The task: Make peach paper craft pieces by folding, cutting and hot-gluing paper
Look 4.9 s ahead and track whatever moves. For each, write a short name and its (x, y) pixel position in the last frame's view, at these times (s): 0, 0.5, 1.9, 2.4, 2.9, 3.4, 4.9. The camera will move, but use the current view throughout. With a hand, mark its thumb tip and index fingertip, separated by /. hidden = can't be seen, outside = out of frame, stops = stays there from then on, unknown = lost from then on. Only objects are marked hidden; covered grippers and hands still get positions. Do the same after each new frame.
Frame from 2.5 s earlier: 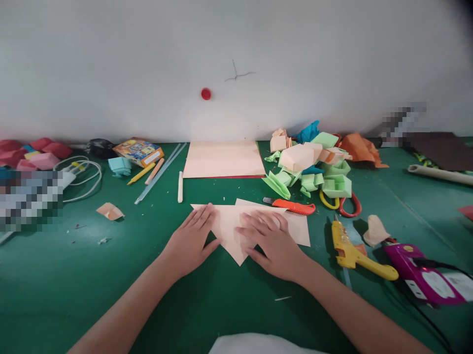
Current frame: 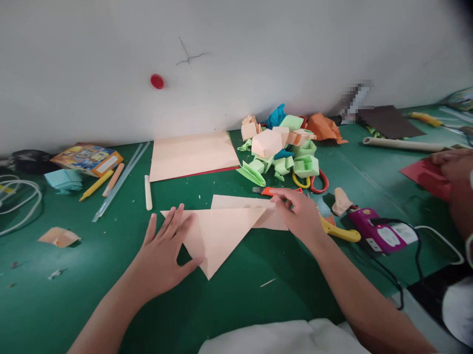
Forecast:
square peach paper sheet: (214, 233) (215, 235) (219, 244) (228, 239) (226, 246) (226, 218) (223, 241)
left hand: (200, 254)/(194, 214) (196, 241)/(192, 218) (190, 242)/(193, 219) (181, 237)/(189, 228) (180, 226)/(163, 248) (179, 231)/(175, 242) (195, 244)/(204, 233)
right hand: (277, 199)/(269, 193) (263, 216)/(252, 207) (265, 214)/(265, 217) (273, 203)/(263, 196) (262, 211)/(265, 185) (270, 206)/(276, 178) (263, 244)/(252, 236)

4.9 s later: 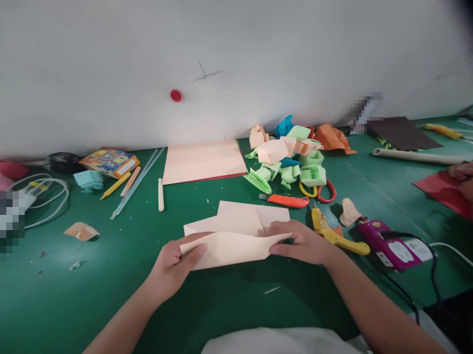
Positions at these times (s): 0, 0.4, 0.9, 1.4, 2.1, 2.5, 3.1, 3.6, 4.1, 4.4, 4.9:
square peach paper sheet: (231, 244) (233, 254) (231, 235) (230, 237) (228, 238) stops
left hand: (204, 244)/(212, 235) (217, 292)/(239, 250) (206, 242)/(205, 223) (222, 257)/(236, 245) (224, 261)/(235, 245) (223, 260)/(234, 243) (227, 267)/(236, 241) (226, 295)/(222, 244) (206, 297)/(206, 257) (203, 295)/(205, 257) (198, 287)/(203, 255)
right hand: (269, 249)/(259, 241) (270, 247)/(262, 250) (263, 223)/(258, 220) (260, 232)/(250, 219) (246, 257)/(235, 231) stops

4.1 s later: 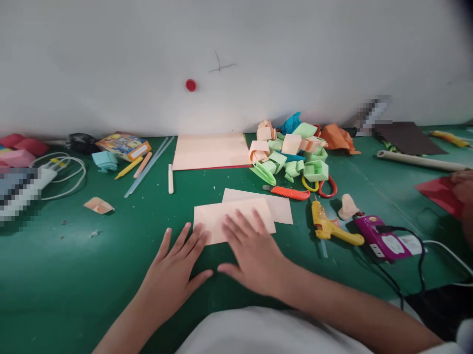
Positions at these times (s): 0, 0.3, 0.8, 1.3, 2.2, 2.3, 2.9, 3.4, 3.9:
square peach paper sheet: (233, 219) (234, 221) (231, 221) (232, 220) (234, 215) (224, 217) (217, 228) (232, 215) (235, 218)
left hand: (209, 268)/(210, 234) (206, 267)/(209, 234) (202, 260)/(207, 232) (198, 239)/(207, 201) (210, 201)/(224, 207) (201, 203)/(212, 205) (186, 223)/(193, 224) (199, 218)/(195, 230) (223, 237)/(235, 222)
right hand: (215, 266)/(221, 224) (217, 289)/(223, 238) (266, 270)/(262, 234) (281, 240)/(270, 215) (244, 264)/(234, 229) (247, 263)/(232, 225) (258, 239)/(238, 242) (260, 213)/(267, 225) (260, 215)/(258, 199)

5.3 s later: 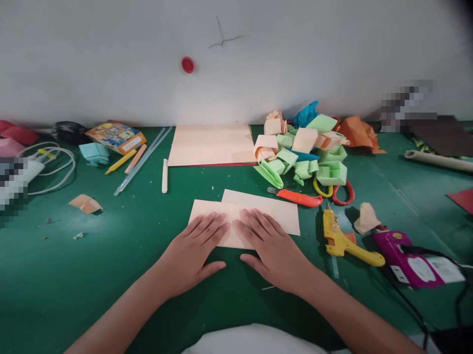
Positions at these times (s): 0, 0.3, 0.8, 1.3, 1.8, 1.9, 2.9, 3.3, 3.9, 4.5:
left hand: (224, 265)/(231, 226) (218, 249)/(232, 226) (213, 246)/(229, 228) (213, 248)/(229, 231) (217, 257)/(230, 230) (221, 267)/(230, 230) (223, 278)/(230, 230) (223, 281)/(228, 229) (237, 289)/(238, 234) (189, 257)/(197, 226)
right hand: (243, 253)/(236, 224) (244, 253)/(236, 224) (246, 248)/(235, 225) (246, 249)/(236, 226) (246, 250)/(235, 226) (246, 250)/(235, 226) (241, 262)/(234, 227) (225, 299)/(227, 249) (257, 289)/(258, 252) (277, 271)/(261, 246)

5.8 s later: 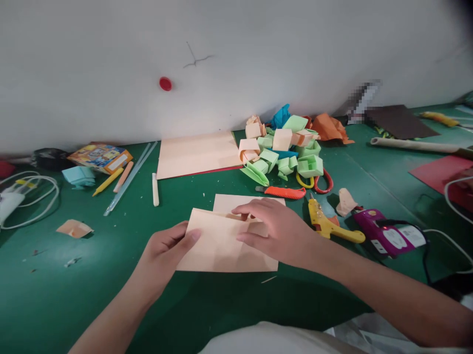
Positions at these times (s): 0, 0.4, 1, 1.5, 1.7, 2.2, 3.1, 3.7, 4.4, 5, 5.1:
square peach paper sheet: (228, 243) (227, 248) (230, 250) (230, 249) (234, 240) (232, 227) stops
left hand: (201, 233)/(205, 230) (199, 232)/(197, 236) unknown
right hand: (240, 234)/(235, 216) (236, 225)/(234, 222) (235, 228)/(237, 230) (234, 225)/(236, 228) (234, 218)/(235, 221) (232, 206)/(232, 210) (232, 206)/(233, 211) (259, 266)/(249, 259) (267, 263)/(251, 253) (269, 264)/(251, 253) (269, 260)/(253, 245)

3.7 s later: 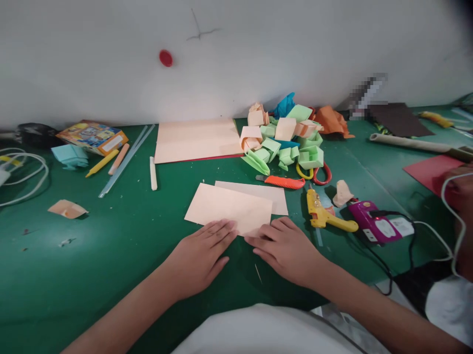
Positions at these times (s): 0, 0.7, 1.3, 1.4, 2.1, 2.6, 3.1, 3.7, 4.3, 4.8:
square peach paper sheet: (230, 210) (230, 211) (230, 211) (229, 212) (236, 204) (218, 219) (218, 214) (213, 211) stops
left hand: (226, 256)/(240, 233) (217, 254)/(232, 229) (178, 221)/(187, 213) (186, 223)/(190, 211) (186, 216)/(188, 220) (147, 199)/(156, 199) (194, 245)/(212, 244) (217, 247)/(228, 237) (220, 254)/(234, 241) (218, 255)/(232, 246)
right hand: (256, 250)/(247, 243) (264, 247)/(248, 237) (266, 248)/(248, 237) (266, 245)/(251, 230) (272, 211)/(278, 182) (266, 234)/(249, 243) (242, 242)/(244, 242) (224, 223)/(225, 213) stops

